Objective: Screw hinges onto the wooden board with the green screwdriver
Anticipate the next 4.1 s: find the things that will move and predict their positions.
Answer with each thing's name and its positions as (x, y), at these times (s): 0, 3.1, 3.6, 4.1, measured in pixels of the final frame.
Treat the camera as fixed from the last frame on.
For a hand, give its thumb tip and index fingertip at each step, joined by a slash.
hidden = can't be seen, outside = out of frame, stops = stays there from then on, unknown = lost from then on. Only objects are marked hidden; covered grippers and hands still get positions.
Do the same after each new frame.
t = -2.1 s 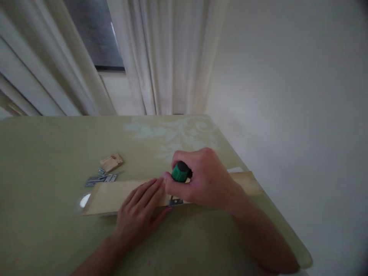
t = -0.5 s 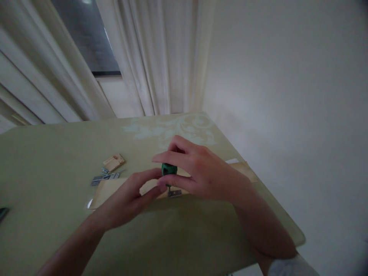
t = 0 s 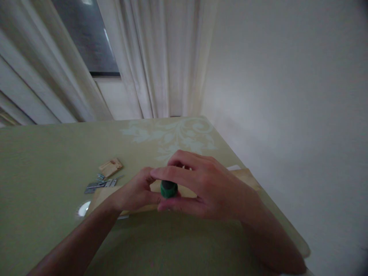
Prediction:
right hand: (160, 208)/(154, 183) (149, 195)/(168, 197) (146, 206)/(171, 195) (161, 191)/(154, 179)

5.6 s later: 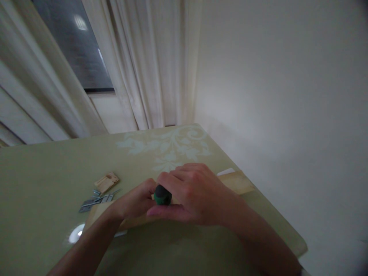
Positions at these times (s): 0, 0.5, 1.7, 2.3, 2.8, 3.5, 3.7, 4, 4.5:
left hand: (170, 206)/(160, 211) (164, 208)/(164, 206) (168, 208)/(166, 207) (167, 209)/(168, 198) (164, 207)/(166, 200) (166, 211)/(166, 208) (169, 208)/(171, 201) (169, 210)/(170, 201) (169, 207)/(170, 197)
right hand: (148, 214)/(162, 193) (156, 207)/(147, 192) (154, 208)/(149, 195) (151, 206)/(152, 192) (149, 212)/(147, 194) (151, 210)/(150, 194) (153, 203)/(150, 191) (153, 204)/(149, 190) (153, 199)/(153, 188)

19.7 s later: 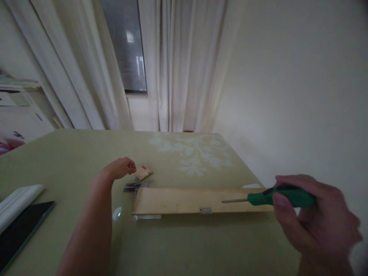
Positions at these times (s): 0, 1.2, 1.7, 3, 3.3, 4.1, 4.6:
green screwdriver with black cap: (269, 199) (236, 204) (237, 203) (226, 198) (222, 195) stops
left hand: (134, 171)/(134, 174) (213, 224)/(217, 189) (211, 215)/(216, 190) (209, 213)/(210, 195) (210, 214)/(209, 194) (216, 212)/(210, 191) (216, 210)/(210, 190)
right hand: (270, 195)/(275, 180) (237, 198)/(238, 183) (238, 196)/(241, 179) (219, 196)/(216, 190) (214, 185)/(217, 180) (215, 183)/(220, 182) (221, 184)/(217, 178)

